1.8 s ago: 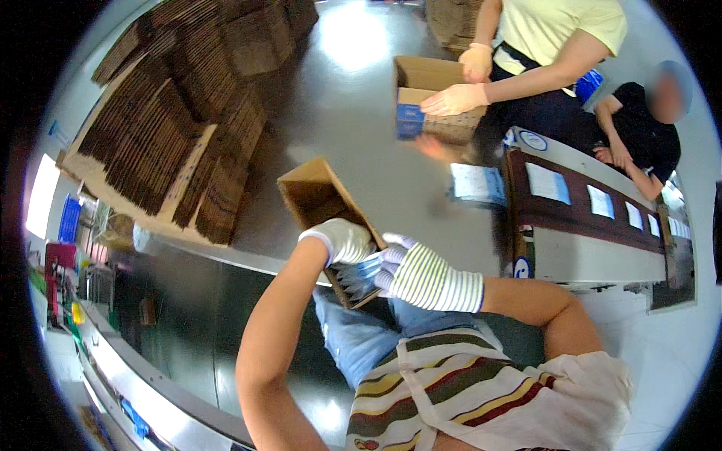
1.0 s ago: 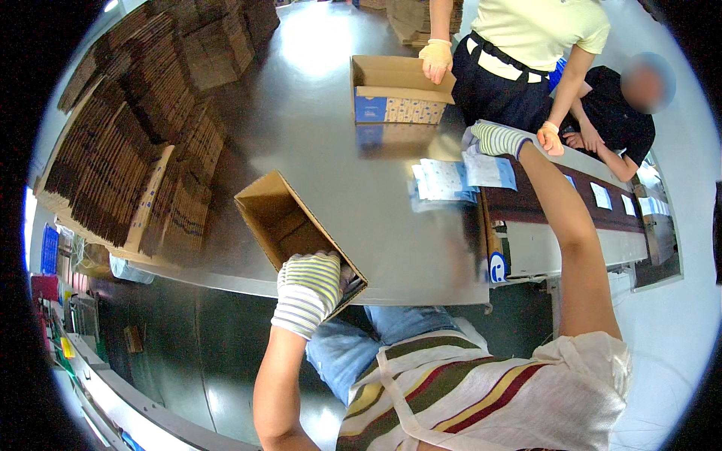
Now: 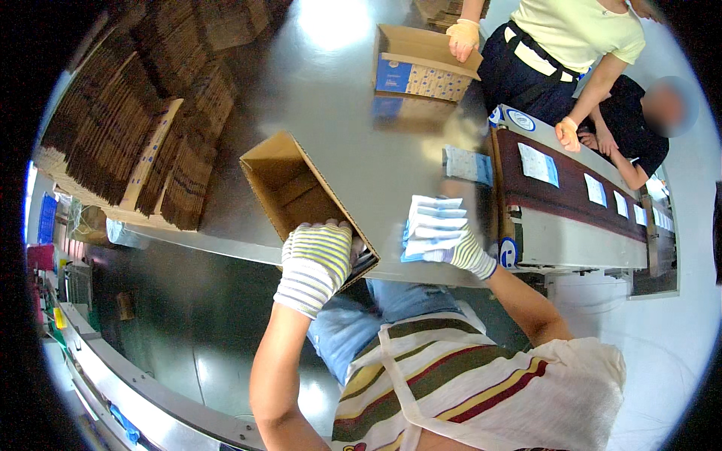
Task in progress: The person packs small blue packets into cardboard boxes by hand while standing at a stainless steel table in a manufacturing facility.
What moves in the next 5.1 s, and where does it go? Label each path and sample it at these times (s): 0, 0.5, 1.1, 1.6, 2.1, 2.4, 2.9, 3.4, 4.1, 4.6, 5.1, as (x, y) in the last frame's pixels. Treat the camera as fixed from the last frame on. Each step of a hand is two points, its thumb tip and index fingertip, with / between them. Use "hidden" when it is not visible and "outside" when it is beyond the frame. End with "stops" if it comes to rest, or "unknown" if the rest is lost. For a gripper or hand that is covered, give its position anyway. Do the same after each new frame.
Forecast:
open cardboard box with blue print: (307, 209) (332, 225) (330, 218) (288, 223) (303, 214) (311, 211) (304, 218) (304, 220) (300, 246) (288, 232) (281, 123)
bunch of blue and white packets: (361, 257) (365, 250) (348, 245) (322, 271) (332, 277) (340, 268) (344, 272) (349, 268) (361, 261) (358, 262) hidden
bunch of blue and white packets: (434, 229) (287, 165) (305, 198) (306, 237) (342, 254) (348, 246) (341, 252) (344, 251) (348, 255) hidden hidden
bunch of blue and white packets: (467, 166) (467, 166) (467, 166) (467, 166) (467, 166) (467, 166) (413, 252) (431, 232) (260, 172) (280, 187) (330, 113)
left hand: (358, 242)/(339, 237) (362, 237)/(342, 220) (301, 144)/(294, 138) (301, 192)/(303, 184) (330, 223)/(313, 203) (335, 216)/(320, 198) (333, 221)/(318, 202) (336, 219)/(320, 201) (352, 220)/(337, 210) (351, 227)/(338, 216) (318, 227)/(321, 205)
right hand: (438, 231)/(425, 212) (307, 191)/(289, 163) (337, 213)/(310, 159) (343, 289)/(338, 275) (365, 276)/(358, 255) (476, 140)/(468, 129) (432, 264)/(419, 216) (442, 211)/(419, 206) (288, 188)/(287, 142) (343, 256)/(315, 198) (314, 196)/(311, 180)

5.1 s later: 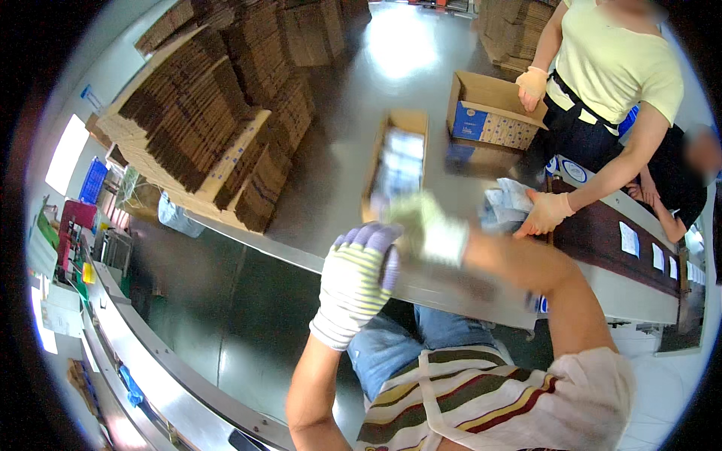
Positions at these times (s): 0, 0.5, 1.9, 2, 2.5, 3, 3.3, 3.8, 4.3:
open cardboard box with blue print: (397, 167) outside stops
folding cardboard box with blue print: hidden hidden (144, 68) (139, 69) (184, 71) (400, 209) (387, 256) (382, 246) (382, 238)
left hand: (389, 250)/(395, 232) (340, 285)/(340, 271) (136, 95)/(138, 90) (133, 97)/(136, 88) (207, 147)/(201, 107) (312, 269)/(302, 257) (282, 249)/(262, 244) (335, 267)/(320, 214) (397, 258)/(365, 266)
right hand: (381, 222)/(379, 207) (388, 222)/(392, 194) (395, 230)/(399, 211) (393, 231)/(396, 211) (386, 230)/(391, 212) (510, 159)/(485, 155) (464, 210)/(446, 205) (427, 251)/(430, 232) (426, 250)/(445, 236)

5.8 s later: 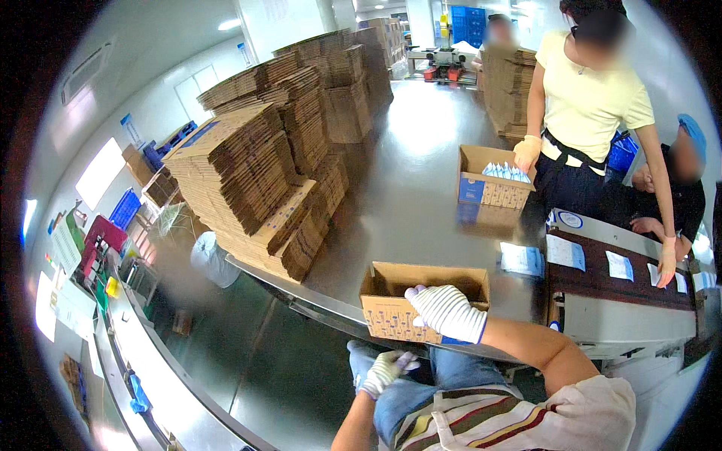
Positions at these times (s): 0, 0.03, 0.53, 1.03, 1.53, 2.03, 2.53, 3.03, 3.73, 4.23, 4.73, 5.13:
folding cardboard box with blue print: (425, 301) (423, 301) (424, 295) (429, 297) (424, 304) (427, 303) (417, 293) (407, 277) (405, 265) (407, 261) stops
bunch of blue and white packets: hidden hidden hidden hidden hidden (524, 256) (524, 256) (524, 256) (524, 256) (524, 256) (522, 262) (489, 302)
left hand: (407, 356)/(410, 356) (401, 359)/(403, 359) (404, 339)/(403, 333) (404, 358)/(403, 356) (395, 359)/(394, 357) (383, 351)/(384, 350) (395, 348)/(385, 315) (424, 333)/(419, 302) (429, 320)/(430, 283) (432, 317)/(430, 283) stops
right hand: (417, 319)/(415, 295) (417, 319)/(415, 296) (414, 320)/(421, 297) (421, 327)/(430, 315) (413, 333)/(422, 322) (416, 334)/(423, 323) (425, 333)/(427, 308) (411, 265)/(406, 247) (527, 227)/(523, 227) (544, 230)/(544, 225) (526, 266)/(533, 253) (490, 314)/(486, 297)

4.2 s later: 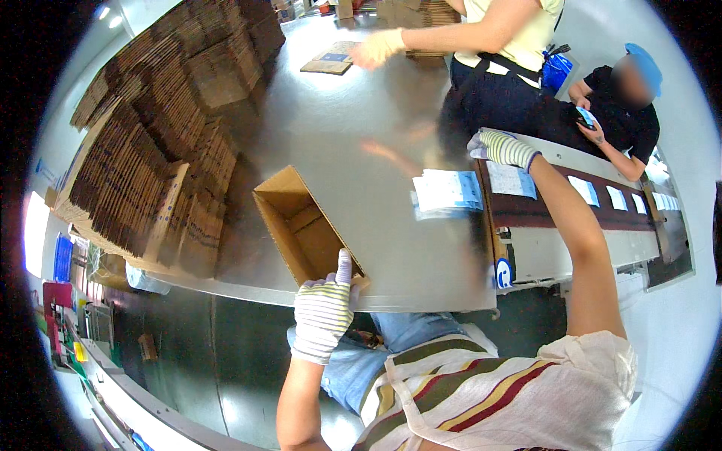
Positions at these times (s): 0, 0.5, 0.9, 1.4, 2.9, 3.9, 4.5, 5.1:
folding cardboard box with blue print: (307, 230) (313, 225) (306, 227) (312, 226) (326, 228) (322, 232) (323, 232) (338, 227)
bunch of blue and white packets: (448, 191) (453, 196) (420, 254) (408, 206) (335, 288) (359, 274) (362, 269) hidden
bunch of blue and white packets: hidden hidden (484, 197) (484, 197) (484, 197) (484, 197) (415, 250) (290, 228)
left hand: (355, 288)/(341, 250) (359, 285)/(348, 251) (357, 287)/(345, 252) (358, 284)/(355, 250) (358, 269)/(354, 259) (357, 264)/(345, 258) (361, 263)/(350, 255) (373, 259)/(360, 257)
right hand: (475, 155)/(474, 149) (458, 197)/(464, 180) (425, 264)/(417, 244) (414, 226)/(408, 193) (362, 300)/(356, 275) (459, 167)/(448, 152) (440, 255)/(431, 210) (321, 228)/(322, 178)

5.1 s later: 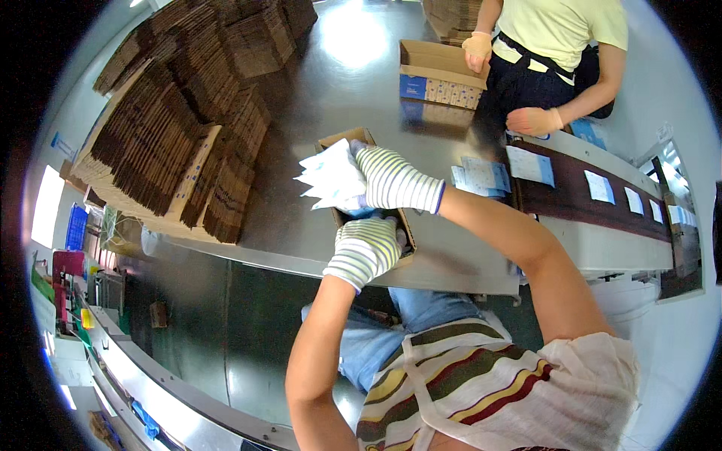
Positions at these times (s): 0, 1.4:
folding cardboard box with blue print: (367, 197) (358, 247)
bunch of blue and white packets: (336, 178) (396, 249)
bunch of blue and white packets: (481, 177) (439, 209)
left hand: (400, 231)/(386, 228) (374, 239)/(361, 227)
right hand: (351, 196)/(354, 149) (434, 216)/(427, 194)

